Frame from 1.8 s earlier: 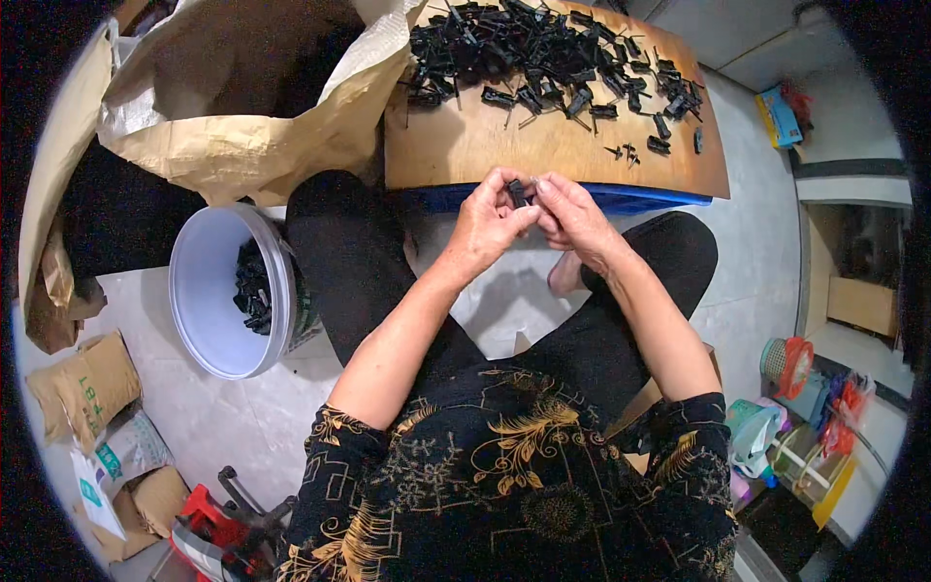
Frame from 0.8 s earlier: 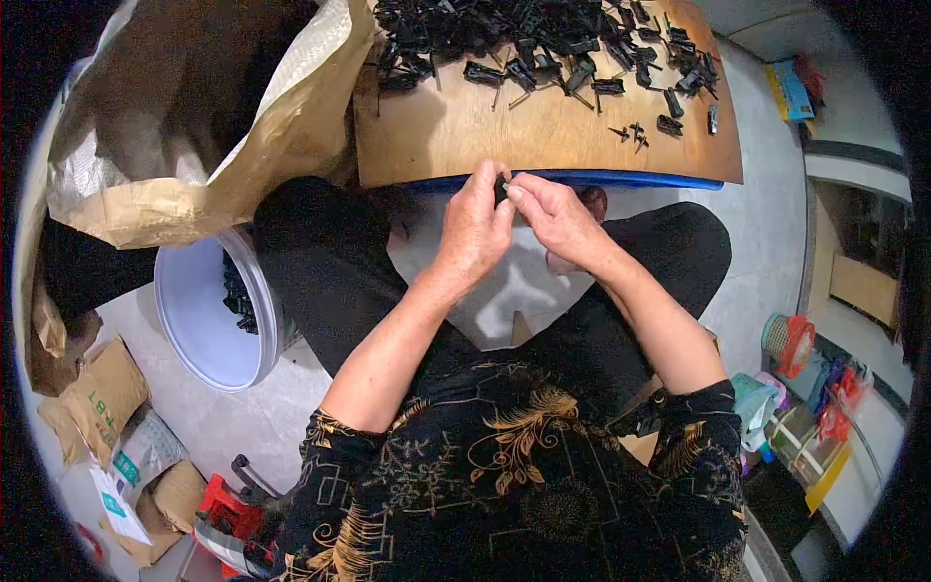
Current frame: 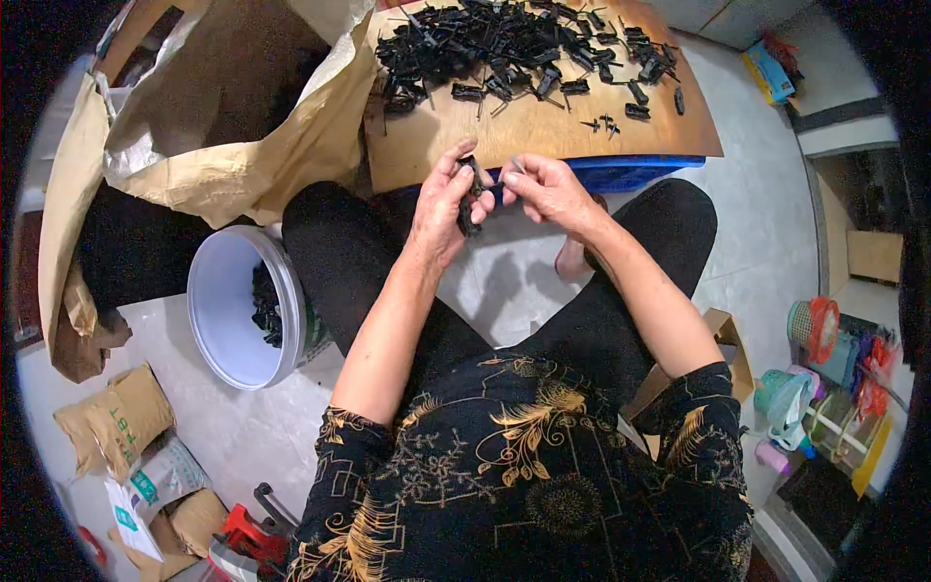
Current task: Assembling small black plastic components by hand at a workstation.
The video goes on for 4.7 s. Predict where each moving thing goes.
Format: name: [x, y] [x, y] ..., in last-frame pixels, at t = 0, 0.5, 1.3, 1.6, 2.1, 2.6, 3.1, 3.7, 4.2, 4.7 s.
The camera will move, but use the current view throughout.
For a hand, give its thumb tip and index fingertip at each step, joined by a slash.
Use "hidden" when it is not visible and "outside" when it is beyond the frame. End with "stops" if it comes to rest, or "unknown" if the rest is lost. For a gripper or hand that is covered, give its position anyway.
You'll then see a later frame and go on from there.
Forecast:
small metal blade: [516, 163] [521, 158] [495, 170] [492, 171] [492, 178] hidden hidden [439, 212] hidden hidden
black plastic part: [470, 170] [494, 182] [490, 167] [489, 168] [487, 177] [227, 279] [298, 263] [402, 248] [231, 321] hidden
black plastic part: [467, 221] [475, 237] hidden hidden hidden hidden [313, 318] [409, 288] [241, 339] hidden
black plastic part: [637, 112] [637, 112] [637, 112] [637, 112] [637, 112] [635, 117] [553, 129] [410, 218] [225, 301] hidden
left hand: [471, 167]/[473, 145] [500, 183]/[513, 166] [494, 179]/[493, 159] [490, 181]/[491, 159] [488, 182]/[491, 161] [233, 287]/[220, 267] [292, 272]/[294, 237] [398, 222]/[404, 200] [217, 304]/[218, 296] [222, 286]/[205, 280]
right hand: [506, 174]/[502, 181] [507, 179]/[492, 174] [499, 170]/[487, 173] [497, 173]/[484, 176] [494, 178]/[487, 176] [642, 127]/[644, 113] [558, 127]/[557, 135] [434, 236]/[430, 216] [577, 101]/[581, 89] [583, 89]/[587, 80]

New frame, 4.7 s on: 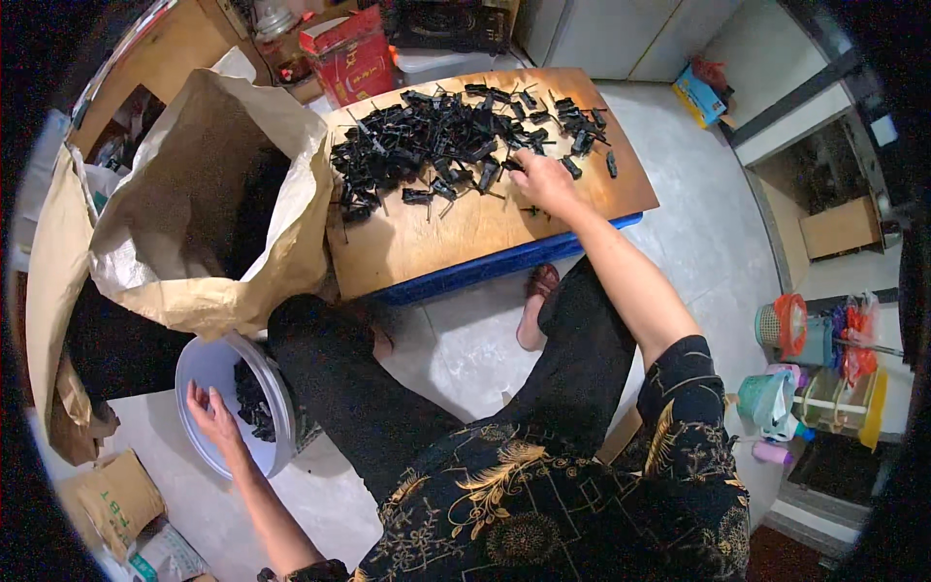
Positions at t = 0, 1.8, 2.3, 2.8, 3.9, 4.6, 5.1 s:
small metal blade: hidden [451, 287] [444, 287] [436, 273] [462, 270] [445, 274] [445, 274]
black plastic part: [512, 164] [437, 287] [437, 287] [418, 270] [449, 290] [439, 269] [439, 268]
left hand: [210, 389]/[192, 383] [457, 297]/[445, 277] [454, 299]/[443, 280] [431, 275]/[418, 259] [461, 300]/[458, 272] [446, 285]/[442, 263] [443, 280]/[441, 260]
right hand: [517, 172]/[521, 162] [454, 292]/[455, 299] [450, 290]/[455, 294] [446, 273]/[447, 271] [452, 282]/[453, 283] [449, 275]/[438, 276] [447, 272]/[441, 280]

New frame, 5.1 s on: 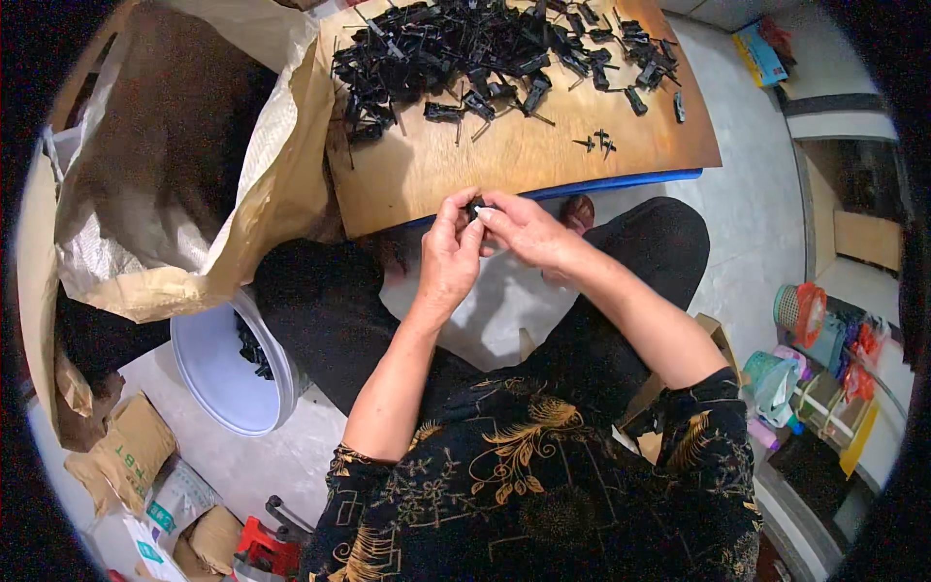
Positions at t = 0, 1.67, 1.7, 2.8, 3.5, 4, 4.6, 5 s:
small metal blade: [479, 210] [494, 210] [495, 208] [488, 212] [484, 215] [481, 213] [489, 208] [518, 207]
black plastic part: [474, 207] [459, 273] [463, 273] hidden hidden hidden [448, 265] [452, 280]
black plastic part: [535, 93] [473, 195] [478, 198] [485, 211] [475, 206] [475, 216] [446, 196] [476, 220]
left hand: [476, 217]/[475, 191] [476, 218]/[471, 195] [480, 219]/[472, 194] [484, 222]/[482, 197] [485, 222]/[478, 197] [478, 224]/[474, 198] [454, 209]/[441, 185] [475, 230]/[474, 203]
right hand: [482, 208]/[472, 216] [508, 222]/[497, 209] [510, 217]/[497, 207] [488, 214]/[481, 197] [487, 222]/[474, 214] [481, 222]/[476, 218] [484, 214]/[488, 205] [499, 222]/[497, 222]

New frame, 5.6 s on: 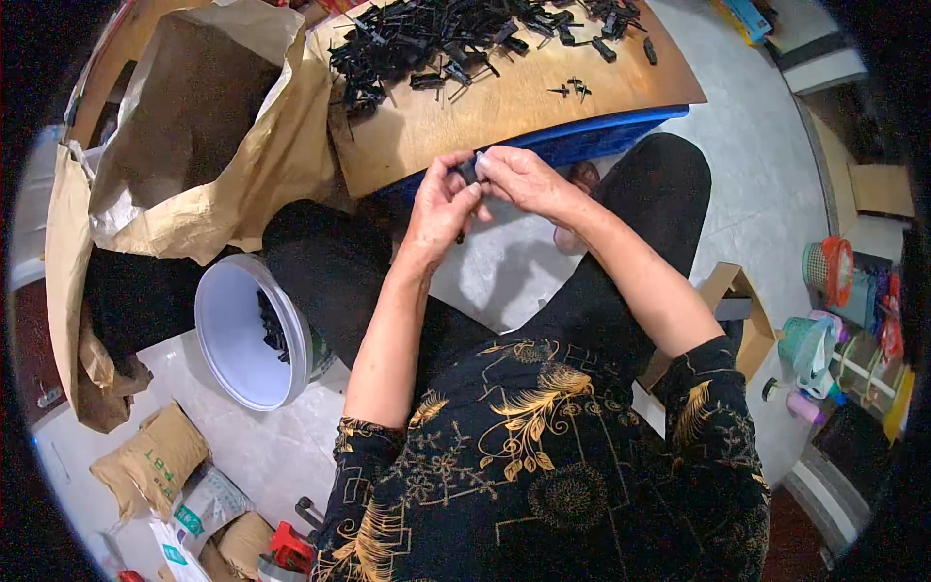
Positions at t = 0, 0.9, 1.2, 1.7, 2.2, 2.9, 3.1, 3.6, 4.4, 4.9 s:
small metal blade: [480, 163] [462, 169] hidden hidden hidden [483, 184] [480, 183] [476, 183] [495, 168] [495, 173]
black plastic part: [470, 170] [452, 172] [305, 240] hidden hidden hidden hidden hidden hidden hidden
black plastic part: [604, 49] [604, 49] [597, 49] [587, 47] [471, 219] [470, 183] [468, 183] [469, 184] [447, 183] [475, 204]
left hand: [480, 187]/[471, 160] [465, 177]/[454, 162] [329, 232]/[301, 218] [218, 330]/[198, 322] [439, 197]/[490, 193] [480, 197]/[470, 174] [482, 196]/[474, 174] [477, 194]/[470, 169] [445, 188]/[439, 165] [485, 216]/[484, 182]
right hand: [478, 168]/[478, 182] [463, 174]/[469, 179] [556, 69]/[565, 49] [587, 57]/[598, 48] [520, 211]/[486, 192] [487, 184]/[475, 174] [482, 186]/[470, 174] [478, 185]/[467, 175] [482, 184]/[483, 185] [483, 195]/[491, 200]

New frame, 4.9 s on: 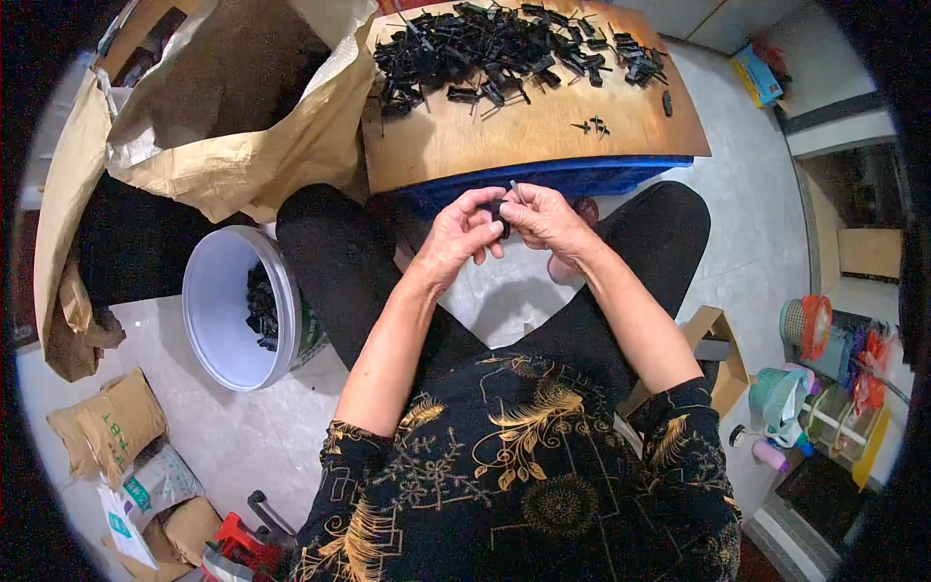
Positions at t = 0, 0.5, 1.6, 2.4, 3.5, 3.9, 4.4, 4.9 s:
small metal blade: [516, 191] [501, 204] hidden hidden [535, 175] [523, 184] [511, 194] [506, 201]
black plastic part: [495, 215] [485, 201] [483, 180] [488, 212] [437, 255] [436, 273] hidden hidden
black plastic part: [595, 77] [595, 77] [595, 77] [603, 77] [488, 197] [487, 224] [484, 195] [491, 190]
left hand: [501, 228]/[504, 198] [501, 220]/[494, 200] [470, 193]/[470, 202] [485, 215]/[488, 210] [463, 176]/[502, 180] [480, 202]/[514, 198] [502, 208]/[497, 188] [505, 211]/[503, 191]
right hand: [503, 208]/[508, 215] [502, 201]/[503, 218] [643, 101]/[653, 100] [599, 89]/[616, 86] [532, 194]/[522, 178] [532, 221]/[513, 202] [515, 189]/[503, 192] [507, 201]/[499, 194]

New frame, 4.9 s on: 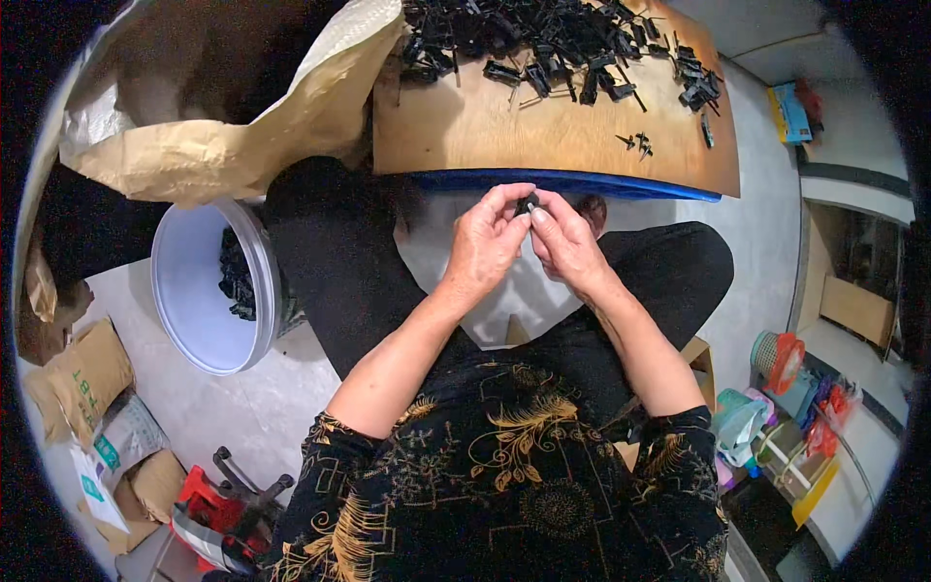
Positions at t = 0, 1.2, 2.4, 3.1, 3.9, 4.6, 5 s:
small metal blade: [531, 208] [552, 190] [523, 213] hidden hidden [562, 232] [542, 216]
black plastic part: [525, 204] [504, 198] [515, 210] [460, 209] hidden hidden hidden
black plastic part: [621, 92] [621, 92] [621, 92] [621, 92] [642, 97] [540, 234] [531, 222]
left hand: [530, 220]/[530, 196] [496, 198]/[497, 173] [525, 226]/[517, 205] [468, 223]/[458, 195] [361, 270]/[330, 233] [551, 250]/[548, 210] [535, 236]/[538, 209]
right hand: [535, 211]/[524, 196] [532, 202]/[529, 200] [527, 219]/[525, 229] [598, 139]/[597, 131] [640, 109]/[648, 116] [547, 245]/[552, 250] [548, 225]/[531, 215]

